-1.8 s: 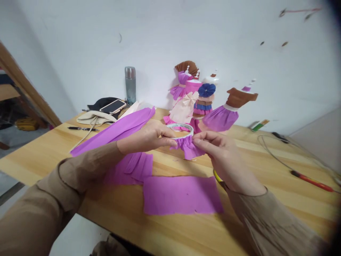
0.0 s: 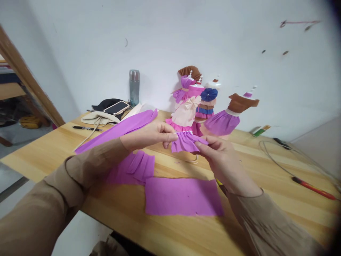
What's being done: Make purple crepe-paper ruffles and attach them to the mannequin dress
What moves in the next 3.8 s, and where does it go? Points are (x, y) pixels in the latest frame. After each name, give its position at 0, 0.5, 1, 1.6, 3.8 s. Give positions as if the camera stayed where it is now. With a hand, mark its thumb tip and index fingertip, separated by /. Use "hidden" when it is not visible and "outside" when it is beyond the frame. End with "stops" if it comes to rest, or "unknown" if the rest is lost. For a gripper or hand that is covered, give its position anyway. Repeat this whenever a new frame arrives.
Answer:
small purple crepe-paper ruffle: (188, 142) (186, 143) (185, 147) stops
left hand: (180, 139)/(172, 147) (176, 140)/(169, 147) (177, 146)/(183, 148) unknown
right hand: (190, 143)/(191, 147) (200, 137)/(195, 144) (191, 140)/(193, 147) (190, 143)/(193, 148) (197, 143)/(194, 144)

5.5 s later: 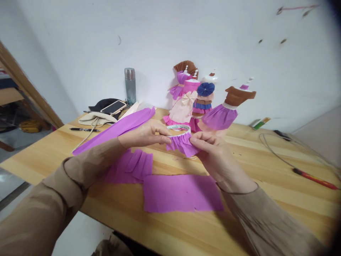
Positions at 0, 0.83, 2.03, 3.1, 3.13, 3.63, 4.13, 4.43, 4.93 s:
white tape roll: (177, 131) (179, 133) (177, 128) (183, 140) (183, 140) (174, 134) (168, 135) (168, 136) (166, 131)
small purple crepe-paper ruffle: (182, 144) (183, 147) (185, 136) (189, 155) (189, 156) (181, 140) (175, 134) (176, 135) (175, 132)
left hand: (174, 143)/(174, 146) (175, 145)/(170, 149) (175, 135)/(168, 145) (189, 147)/(175, 158) (189, 148)/(175, 159) (180, 132)/(178, 146) (174, 126)/(173, 140) (175, 128)/(172, 143) (174, 126)/(167, 140)
right hand: (187, 138)/(191, 143) (189, 135)/(192, 143) (186, 138)/(197, 116) (181, 139)/(178, 132) (180, 139)/(178, 133) (201, 128)/(190, 121) (178, 140)/(185, 120) (180, 138)/(184, 121) (178, 141)/(182, 120)

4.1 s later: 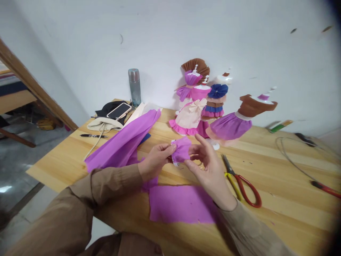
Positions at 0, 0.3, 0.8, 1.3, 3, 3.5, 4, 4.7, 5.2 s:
white tape roll: (174, 151) (174, 151) (172, 147) (173, 146) (170, 152) (171, 153) (173, 157) (167, 141) (171, 148)
small purple crepe-paper ruffle: (182, 150) (183, 151) (181, 148) (182, 149) (179, 150) (182, 153) (183, 157) (180, 143) (182, 149)
scissors with red and yellow handles: (237, 181) (237, 181) (237, 181) (237, 181) (246, 181) (213, 162) (197, 159) (182, 165) (186, 166)
left hand: (180, 144)/(179, 155) (181, 146)/(178, 157) (180, 143)/(173, 154) (181, 145)/(171, 155) (176, 139)/(175, 149) (181, 145)/(181, 154) (183, 150)/(185, 157) (175, 141)/(170, 152) (180, 146)/(178, 154)
right hand: (184, 157)/(192, 134) (186, 155)/(191, 137) (184, 158)/(189, 137) (188, 156)/(192, 137) (245, 185)/(245, 178) (204, 167)/(207, 158) (184, 159)/(195, 149) (187, 169)/(181, 158) (171, 168)/(182, 173)

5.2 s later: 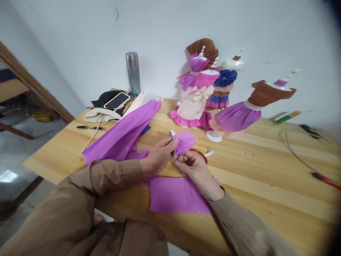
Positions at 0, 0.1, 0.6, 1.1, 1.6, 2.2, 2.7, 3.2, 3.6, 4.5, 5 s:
white tape roll: (173, 141) (174, 141) (179, 143) (180, 142) (180, 144) (179, 144) (179, 143) (178, 143) (178, 142) (183, 144) (185, 144)
small purple crepe-paper ruffle: (184, 142) (185, 143) (193, 140) (193, 140) (192, 141) (191, 142) (190, 140) (189, 144) (190, 145) (193, 154) (195, 155)
left hand: (182, 138)/(179, 147) (183, 139)/(179, 149) (188, 146)/(183, 155) (192, 154)/(180, 154) (184, 145)/(181, 152) (185, 151)/(180, 154) (185, 148)/(180, 151) (184, 148)/(178, 151) (187, 151)/(179, 153) (183, 158)/(177, 159) (188, 158)/(180, 158)
right hand: (172, 161)/(184, 166) (170, 160)/(183, 166) (180, 158)/(188, 167) (181, 157)/(190, 168) (181, 158)/(190, 169) (193, 150)/(193, 147) (190, 152)/(194, 154) (192, 151)/(195, 156) (193, 151)/(189, 147) (196, 146)/(198, 150) (199, 147)/(199, 148)

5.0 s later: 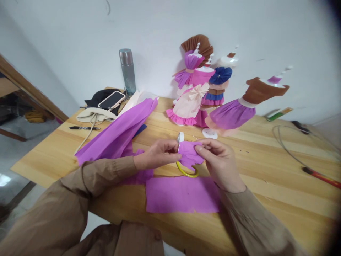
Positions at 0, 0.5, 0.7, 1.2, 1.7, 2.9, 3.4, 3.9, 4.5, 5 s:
white tape roll: (180, 143) (178, 145) (178, 145) (179, 144) (176, 142) (155, 114) (158, 119) (162, 121) (164, 125) (174, 135)
small purple crepe-paper ruffle: (190, 154) (189, 155) (188, 156) (189, 154) (187, 150) (163, 110) (167, 112) (172, 115) (176, 124) (187, 140)
scissors with red and yellow handles: (186, 161) (186, 161) (186, 161) (186, 161) (186, 161) (184, 149) (197, 152) (201, 149) (207, 146) (213, 145)
left hand: (184, 157)/(175, 158) (178, 158)/(171, 160) (178, 159)/(171, 161) (178, 157)/(172, 158) (176, 153)/(171, 156) (160, 115)/(158, 120) (163, 118)/(161, 123) (168, 123)/(168, 126) (174, 128)/(166, 135) (184, 146)/(172, 149)
right hand: (194, 146)/(194, 147) (184, 151)/(187, 153) (186, 151)/(189, 157) (190, 146)/(192, 153) (192, 145)/(195, 149) (186, 154)/(184, 142) (192, 157)/(182, 142) unknown

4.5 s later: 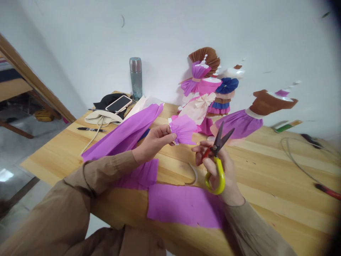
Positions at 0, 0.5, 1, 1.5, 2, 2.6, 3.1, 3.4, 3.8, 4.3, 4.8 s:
white tape roll: (171, 131) (180, 141) (177, 139) (177, 143) (178, 150) (172, 133) stops
small purple crepe-paper ruffle: (183, 130) (194, 147) (190, 140) (189, 144) (189, 148) (182, 129) (185, 133) stops
scissors with red and yellow handles: (215, 154) (218, 154) (210, 156) (214, 158) (210, 157) (203, 159) (195, 163) (195, 164) stops
left hand: (181, 135)/(173, 141) (190, 152)/(178, 155) (186, 147)/(175, 149) (186, 149)/(176, 153) (187, 151)/(182, 155) (179, 131)/(171, 137) (183, 138)/(173, 142) stops
right hand: (200, 156)/(201, 144) (196, 153)/(206, 142) (193, 154)/(203, 144) (193, 155)/(202, 144) (192, 155)/(203, 146) (199, 159)/(188, 146) (190, 161)/(179, 149) (190, 162)/(177, 153) (190, 161)/(178, 155) (190, 160)/(180, 159) (187, 160)/(179, 162)

